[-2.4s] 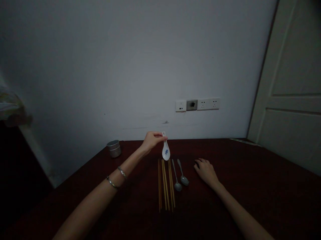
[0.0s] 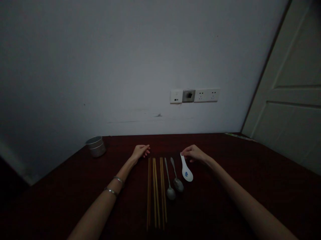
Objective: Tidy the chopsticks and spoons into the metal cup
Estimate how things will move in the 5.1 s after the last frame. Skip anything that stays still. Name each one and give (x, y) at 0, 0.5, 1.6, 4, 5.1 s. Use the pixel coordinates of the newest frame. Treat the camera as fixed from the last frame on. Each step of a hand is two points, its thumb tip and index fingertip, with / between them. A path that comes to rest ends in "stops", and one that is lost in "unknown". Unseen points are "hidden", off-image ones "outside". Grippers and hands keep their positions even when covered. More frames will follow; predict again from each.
metal cup: (96, 147) (96, 147) (96, 147) (114, 140) (162, 141)
left hand: (149, 145)/(149, 149) (149, 146)/(150, 151) (149, 148)/(150, 152) (119, 138)/(113, 134) (162, 141)/(163, 134)
right hand: (181, 154)/(181, 156) (180, 154)/(181, 157) (187, 147)/(187, 151) (194, 147)/(193, 153) (194, 147)/(193, 153)

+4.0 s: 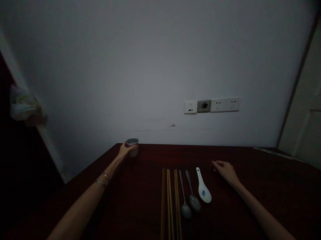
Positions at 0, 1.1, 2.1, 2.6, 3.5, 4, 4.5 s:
metal cup: (132, 147) (177, 151) (179, 153) (180, 154) (179, 157) stops
left hand: (136, 146)/(132, 142) (177, 151)/(177, 144) (180, 155)/(179, 147) (176, 156)/(178, 147) (168, 178)/(160, 179) (166, 179)/(160, 181) (167, 176)/(163, 176)

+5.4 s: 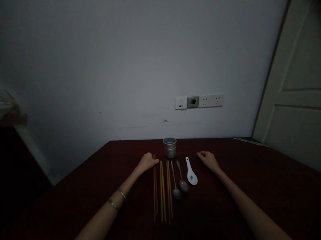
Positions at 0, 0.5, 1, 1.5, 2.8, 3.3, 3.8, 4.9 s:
reddish-brown chopstick pair: (155, 187) (170, 156) (174, 153) (173, 154) (171, 153) (170, 153) (170, 153) (167, 153)
left hand: (157, 160)/(154, 164) (167, 132)/(164, 136) (173, 132)/(171, 136) (176, 131)/(178, 131) (177, 136)/(179, 139) (176, 137)/(178, 140) (175, 138)/(178, 139) (171, 133)/(174, 135)
right hand: (198, 153)/(198, 158) (177, 143)/(174, 142) (168, 148)/(167, 153) (170, 151)/(167, 151) (174, 125)/(171, 121) (172, 128)/(169, 125) (174, 131)/(170, 122) (175, 124)/(171, 121)

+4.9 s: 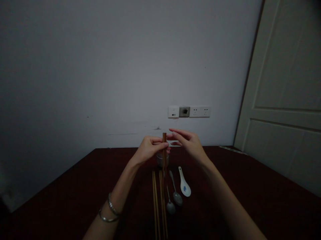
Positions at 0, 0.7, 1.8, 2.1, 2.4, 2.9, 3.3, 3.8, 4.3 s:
left hand: (168, 144)/(170, 145) (163, 141)/(163, 143) (161, 140)/(161, 142) (161, 140)/(161, 143) (160, 140)/(161, 139) (157, 140)/(158, 140) (160, 142)/(159, 142) (161, 141)/(159, 141) (161, 140)/(162, 139)
right hand: (173, 135)/(168, 131) (159, 157)/(156, 155) (157, 155)/(157, 155) (157, 155)/(157, 156) (158, 155)/(157, 156) (159, 153)/(157, 154) (159, 153)/(157, 154) (159, 153)/(157, 153) (160, 155)/(157, 156)

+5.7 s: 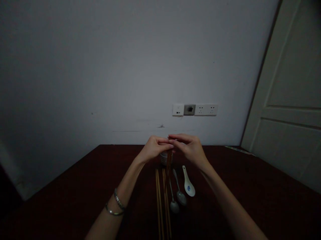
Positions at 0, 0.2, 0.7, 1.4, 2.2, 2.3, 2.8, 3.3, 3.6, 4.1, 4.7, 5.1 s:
reddish-brown chopstick pair: (169, 165) (168, 164) (162, 162) (163, 163) (168, 140) (168, 131) (164, 129) (163, 136) stops
left hand: (173, 147)/(176, 145) (172, 144)/(175, 144) (164, 137)/(163, 138) (165, 138)/(164, 139) (146, 137)/(150, 140) (143, 141)/(147, 144) (138, 147)/(142, 148) (137, 148)/(141, 148) stops
right hand: (172, 141)/(168, 137) (172, 140)/(170, 132) (162, 154)/(160, 153) (162, 155)/(161, 155) (168, 136)/(168, 137) (168, 128)/(169, 128) (164, 127)/(165, 127) (162, 137)/(163, 136) (162, 139)/(162, 140) (162, 140)/(162, 140) (165, 139)/(164, 140) (185, 151)/(183, 151)

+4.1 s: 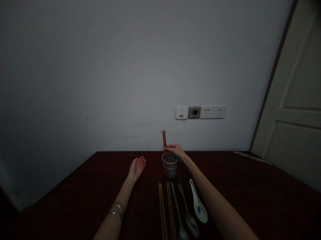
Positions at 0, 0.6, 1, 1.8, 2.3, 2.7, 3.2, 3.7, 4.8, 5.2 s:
light bamboo chopstick pair: (162, 213) (162, 213) (162, 213) (162, 213) (162, 213) (162, 213) (161, 217) (159, 216) (167, 183) (168, 183)
left hand: (139, 159)/(143, 156) (138, 159)/(142, 157) (139, 159)/(143, 156) (145, 160)/(149, 161) (152, 175)/(151, 181) (163, 193)/(156, 194) (165, 194)/(159, 192) (165, 196)/(160, 193) (172, 163)/(167, 167) (172, 163)/(168, 168)
right hand: (165, 149)/(165, 149) (168, 147)/(167, 148) (191, 161)/(189, 160) (201, 179)/(201, 174) (202, 180)/(202, 175) (202, 180)/(201, 175) (202, 180)/(202, 176) (201, 180)/(202, 176) (198, 167)/(194, 162) (172, 199)/(167, 188)

